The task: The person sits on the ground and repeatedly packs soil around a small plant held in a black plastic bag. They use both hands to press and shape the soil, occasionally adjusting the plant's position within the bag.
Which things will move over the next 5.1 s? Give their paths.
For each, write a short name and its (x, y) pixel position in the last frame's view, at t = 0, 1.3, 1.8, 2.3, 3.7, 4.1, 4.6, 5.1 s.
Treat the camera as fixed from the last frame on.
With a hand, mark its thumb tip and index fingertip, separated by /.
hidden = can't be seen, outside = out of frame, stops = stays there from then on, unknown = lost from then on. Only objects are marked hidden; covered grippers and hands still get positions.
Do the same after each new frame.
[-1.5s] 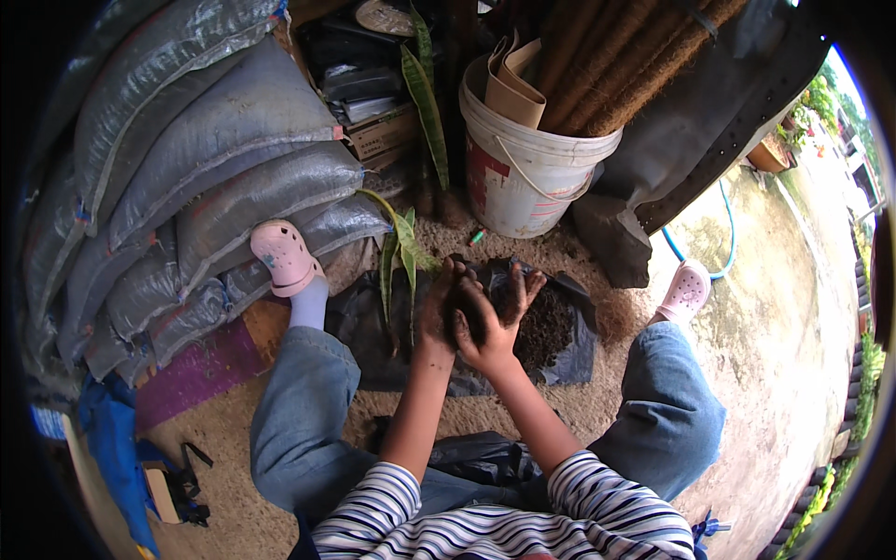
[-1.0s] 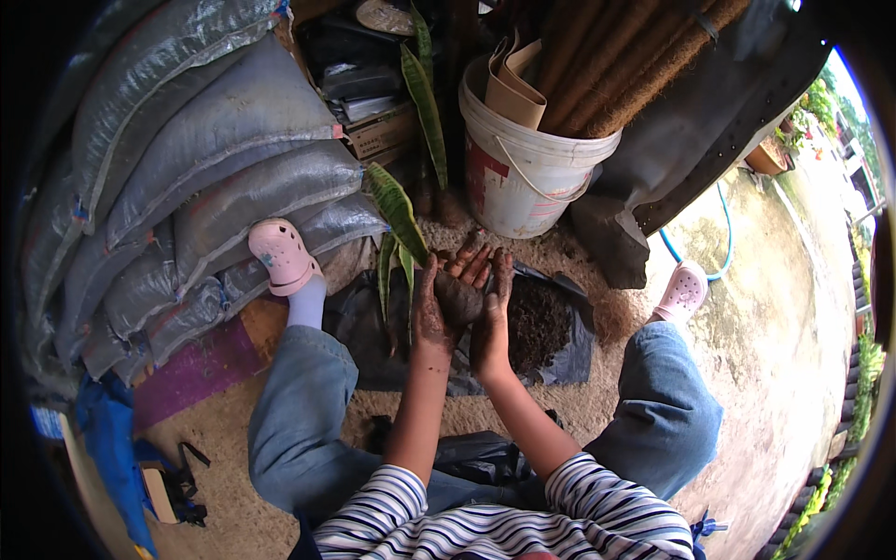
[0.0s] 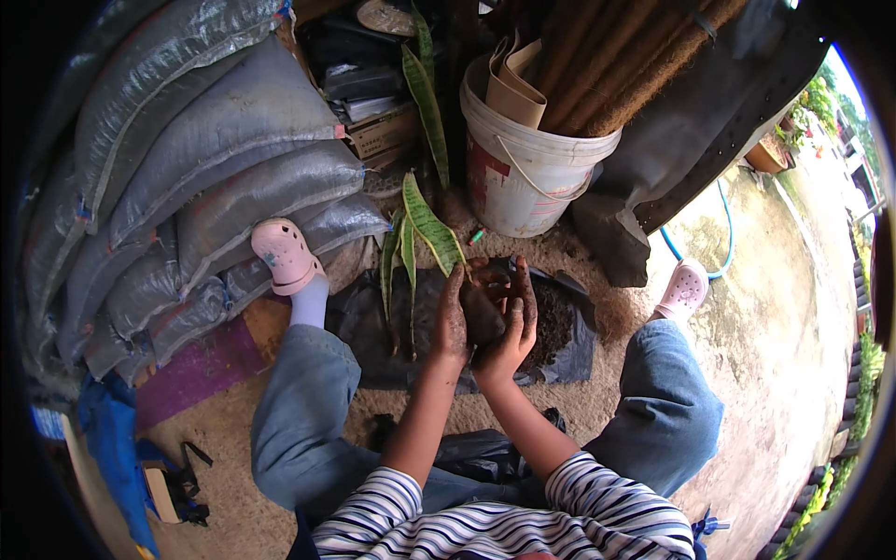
snake plant cutting with soil ball: (468, 280) (467, 293) (469, 302) (461, 296) (480, 289) (494, 295) (472, 288) (481, 294)
left hand: (460, 270)/(484, 266) (441, 282)/(481, 273) (433, 288)/(480, 280) (423, 280)/(454, 267) (456, 291)/(481, 283) (475, 300)/(482, 289) (433, 295)/(447, 268) (444, 305)/(450, 276)
right hand: (511, 302)/(521, 269) (518, 279)/(506, 262) (509, 276)/(491, 262) (477, 287)/(459, 272) (528, 271)/(510, 259) (530, 272)/(496, 260) (464, 300)/(460, 277) (487, 300)/(466, 288)

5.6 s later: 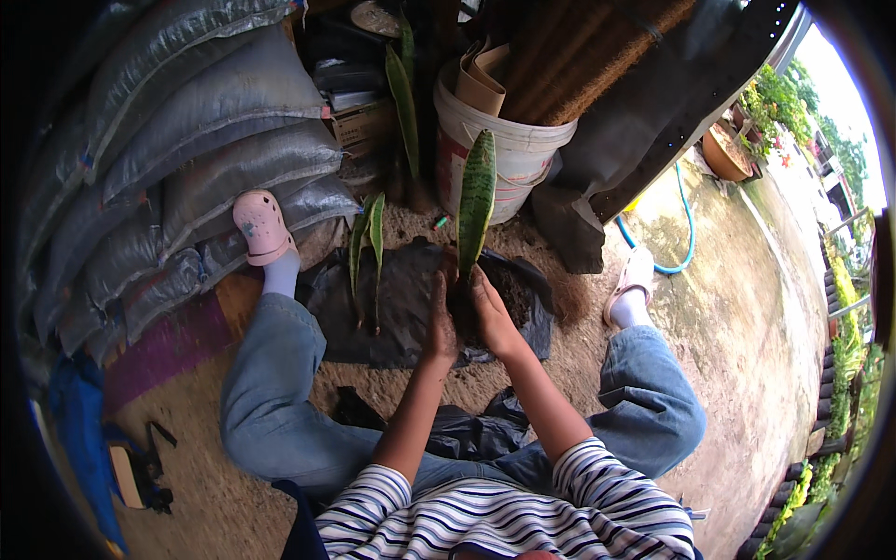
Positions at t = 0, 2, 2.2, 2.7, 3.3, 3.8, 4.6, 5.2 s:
snake plant cutting with soil ball: (463, 283) (385, 311) (386, 306) (390, 306) (392, 304) (390, 304) (398, 304) (428, 257)
left hand: (436, 277)/(449, 255) (391, 310)/(398, 309) (393, 306)/(400, 304) (396, 305)/(404, 302) (399, 306)/(408, 303) (399, 305)/(402, 305) (406, 307)/(413, 306) (432, 265)/(426, 255)
right hand: (465, 281)/(457, 257) (478, 309)/(470, 297) (469, 301)/(464, 288) (456, 323)/(450, 305) (447, 312)/(447, 298) (437, 266)/(434, 256) (498, 298)/(491, 281) (519, 276)/(519, 264)

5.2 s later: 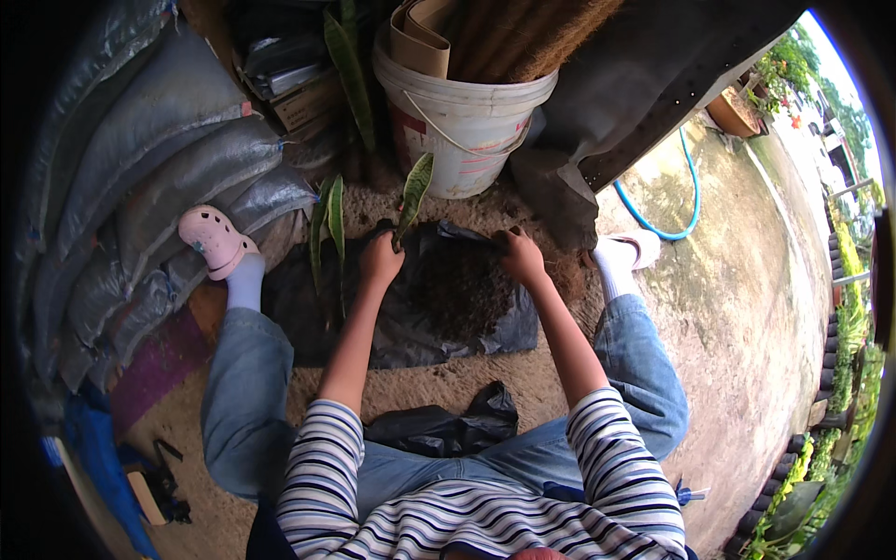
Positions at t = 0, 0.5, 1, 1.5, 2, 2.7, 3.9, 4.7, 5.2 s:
snake plant cutting with soil ball: (398, 241) (377, 231) (387, 246) (414, 249) (425, 249) (430, 262) (365, 271) (375, 260) (353, 234)
left hand: (402, 250)/(395, 238) (377, 237)/(373, 227) (391, 252)/(383, 238) (424, 254)/(415, 230) (435, 256)/(432, 243) (432, 270)/(430, 257) (385, 272)/(384, 266) (391, 258)/(393, 263) (372, 224)/(380, 233)
right hand: (502, 255)/(502, 239) (510, 241)/(513, 233) (491, 241)/(486, 214) (467, 244)/(465, 246) (469, 258)/(464, 237) (476, 272)/(472, 260) (444, 259)/(453, 237) (434, 281)/(430, 266) (462, 237)/(452, 238)

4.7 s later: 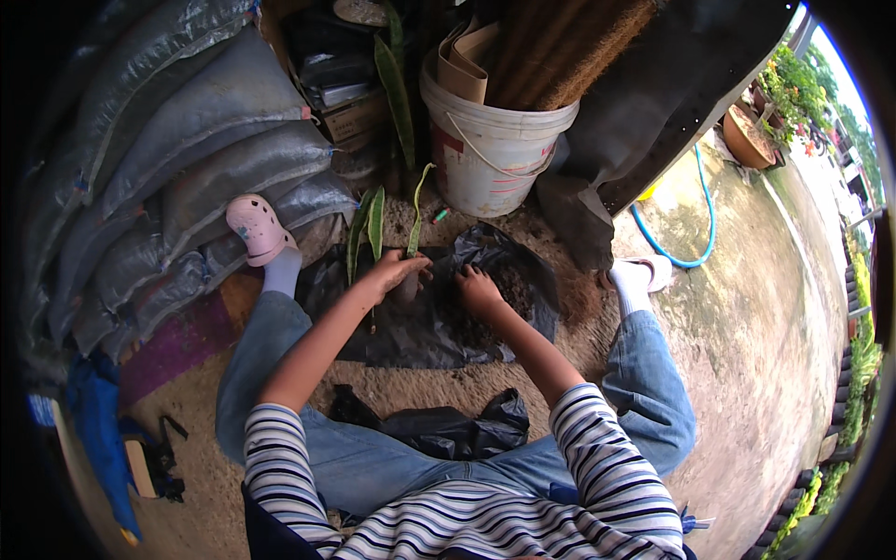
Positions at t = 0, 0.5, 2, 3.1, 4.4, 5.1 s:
snake plant cutting with soil ball: (410, 260) (398, 226) (409, 218) stops
left hand: (425, 259)/(426, 265) (416, 218)/(422, 228) (425, 208)/(438, 215) stops
right hand: (461, 291)/(458, 277) (491, 250)/(480, 251) (495, 245)/(489, 254) (503, 238)/(489, 249) (505, 229)/(484, 231) (511, 230)/(500, 255)

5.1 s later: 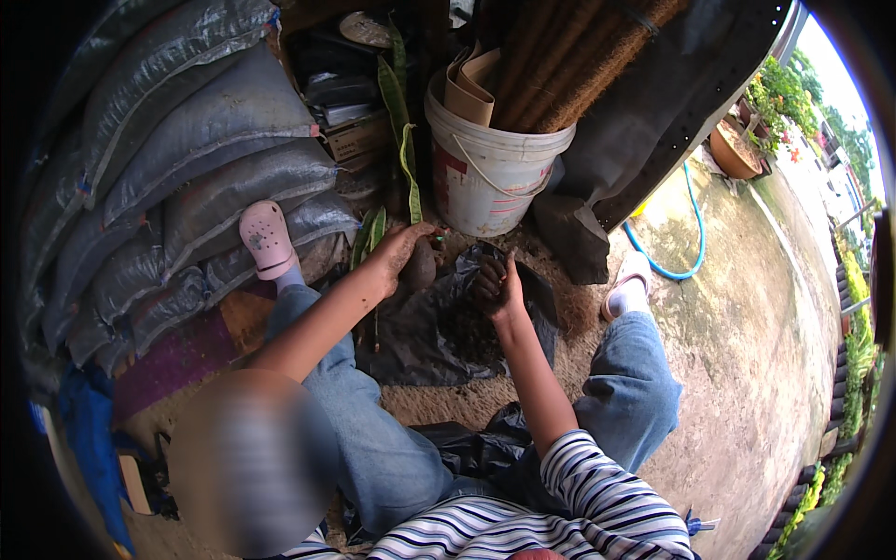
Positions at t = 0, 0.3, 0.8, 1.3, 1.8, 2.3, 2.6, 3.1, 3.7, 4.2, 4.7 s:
right hand: (511, 248)/(501, 272) (507, 247)/(495, 261) (500, 246)/(484, 251) (494, 245)/(483, 254) (499, 249)/(491, 265) (492, 249)/(480, 244) (489, 251)/(482, 255) (489, 253)/(480, 257) (502, 249)/(490, 259) (479, 257)/(467, 245) (475, 258)/(469, 247)

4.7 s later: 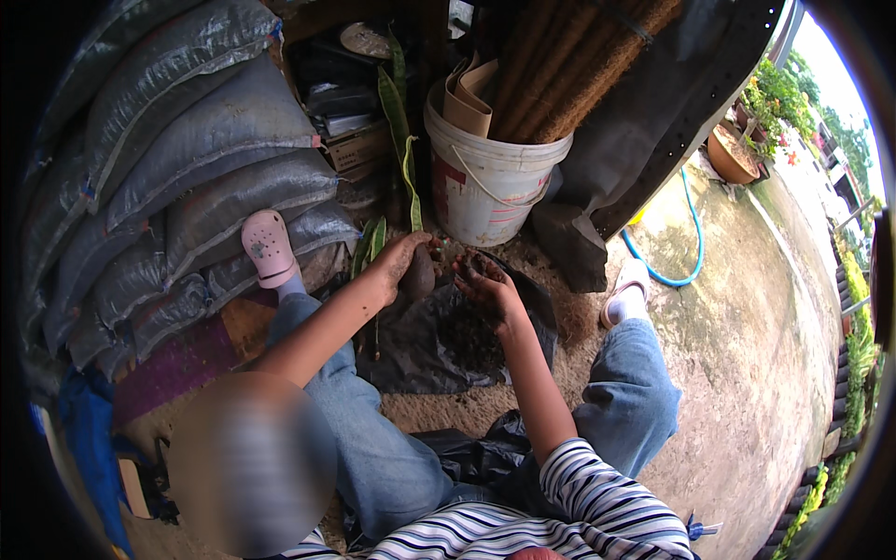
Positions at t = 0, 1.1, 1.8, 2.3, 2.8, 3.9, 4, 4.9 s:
snake plant cutting with soil ball: (417, 244) (421, 237) (433, 235) (427, 236) stops
handful of dark soil: (482, 286) (497, 286) (502, 282) (483, 283) (487, 283) (485, 298) stops
left hand: (429, 235)/(440, 244) (433, 227)/(445, 239) (446, 229)/(452, 238) stops
right hand: (475, 267)/(469, 256) (493, 271)/(486, 271) (503, 262)/(492, 267) (488, 264)/(473, 264) (500, 260)/(473, 267) (491, 270)/(471, 271) (488, 269)/(470, 270) (492, 270)/(476, 265)

